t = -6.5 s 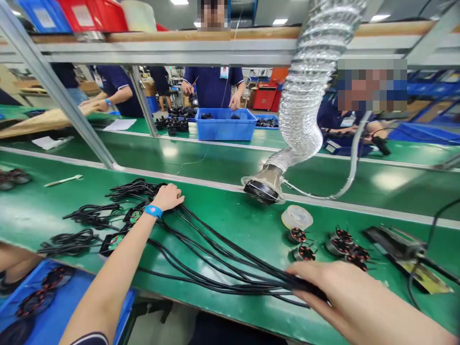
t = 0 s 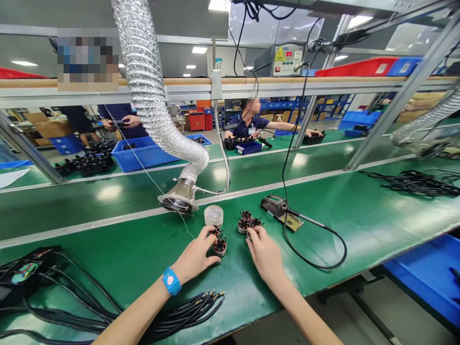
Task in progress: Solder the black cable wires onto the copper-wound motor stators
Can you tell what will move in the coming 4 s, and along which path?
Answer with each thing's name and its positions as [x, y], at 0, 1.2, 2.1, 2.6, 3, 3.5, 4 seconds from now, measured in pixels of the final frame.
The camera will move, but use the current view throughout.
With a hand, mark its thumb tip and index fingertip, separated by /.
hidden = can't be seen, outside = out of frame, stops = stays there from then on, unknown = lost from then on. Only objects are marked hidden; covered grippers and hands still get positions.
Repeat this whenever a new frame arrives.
soldering iron: [300, 216] [300, 216] [303, 217] [275, 197] [277, 194] [299, 185] [229, 238]
soldering iron stand: [280, 211] [280, 211] [280, 210] [257, 199] stops
copper-wound motor stator: [214, 233] [228, 226] stops
copper-wound motor stator: [219, 247] [239, 229] stops
copper-wound motor stator: [254, 230] hidden [259, 213] stops
copper-wound motor stator: [243, 226] [248, 217] stops
copper-wound motor stator: [256, 222] [243, 211] [240, 208] stops
left hand: [219, 259]/[216, 246] [237, 235]/[238, 234] [200, 272]/[204, 268] [201, 265]/[204, 266] [202, 265]/[205, 267] [200, 263]/[207, 267] [201, 268]/[206, 266]
right hand: [251, 239]/[248, 231] [252, 222]/[242, 216] [288, 223]/[290, 218] [266, 208]/[264, 201] [273, 192]/[271, 199] [290, 179]/[289, 186] [219, 227]/[213, 225]

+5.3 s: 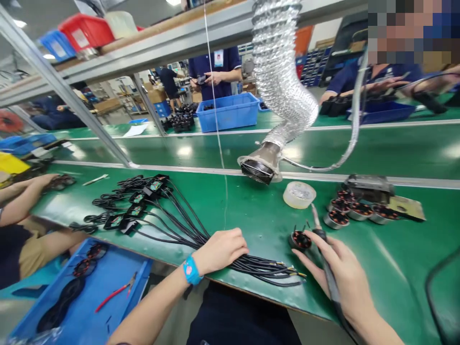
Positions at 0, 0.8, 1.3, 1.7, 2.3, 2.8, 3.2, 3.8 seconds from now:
soldering iron: [326, 264] [315, 253] stops
left hand: [247, 251]/[243, 249] [286, 226]/[277, 233] [290, 219]/[280, 233] [295, 228]/[288, 236] [283, 224]/[276, 229] [287, 222]/[281, 228] [291, 223]/[289, 230] [296, 230]/[289, 234]
right hand: [300, 248]/[305, 230] [290, 245]/[297, 225] [296, 245]/[299, 226] stops

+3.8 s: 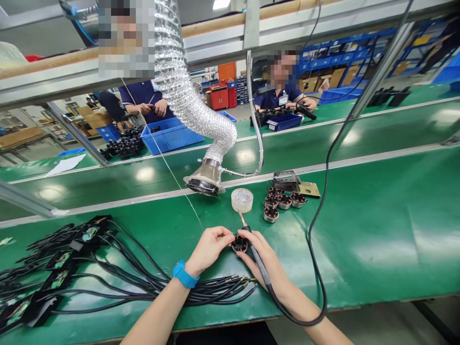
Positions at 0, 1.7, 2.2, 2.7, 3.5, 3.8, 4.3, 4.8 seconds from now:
single black cable with circuit housing: [141, 246] [147, 243] [125, 246] [125, 248] [138, 236] [149, 239] [141, 236] [148, 238]
soldering iron: [256, 254] hidden hidden [252, 240] [238, 247] [239, 244] [236, 245] [231, 242]
copper-wound motor stator: [240, 243] hidden hidden [236, 239] [222, 238] [222, 238] [221, 238] [217, 235]
left hand: [237, 236]/[234, 241] [120, 220]/[123, 227] [100, 224]/[105, 224] [134, 260]/[140, 257] [177, 239]/[177, 232] [153, 235]/[163, 233] [175, 228]/[178, 229] [202, 239]/[198, 240]

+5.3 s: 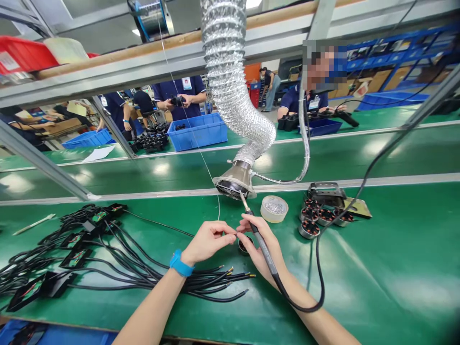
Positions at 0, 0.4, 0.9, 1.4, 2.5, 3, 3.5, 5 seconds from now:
soldering iron: [261, 241] [262, 241] [260, 242] [259, 242] [288, 252] [281, 251] [284, 247] [253, 247]
right hand: [242, 234]/[243, 217] [241, 234]/[246, 218] [238, 236]/[243, 225] [241, 235]/[243, 221] [264, 236]/[256, 235] [259, 238]/[251, 239] [263, 235]/[255, 236] [244, 240]/[235, 227]

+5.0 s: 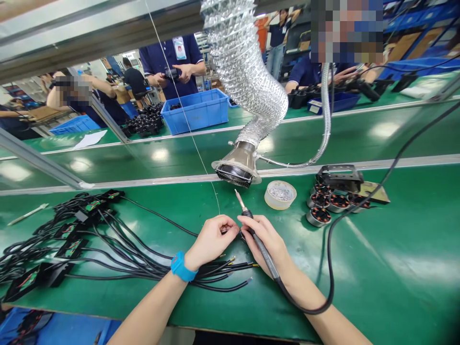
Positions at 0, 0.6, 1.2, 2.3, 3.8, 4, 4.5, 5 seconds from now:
soldering iron: [259, 240] [298, 248] [293, 249] [297, 247] [256, 239] [255, 240] [254, 241] [257, 246]
right hand: [248, 231]/[238, 217] [277, 231]/[266, 235] [270, 231]/[260, 238] [271, 231]/[261, 235] [246, 233]/[235, 218] [247, 235]/[236, 220] [246, 235]/[235, 221] [247, 239]/[238, 224]

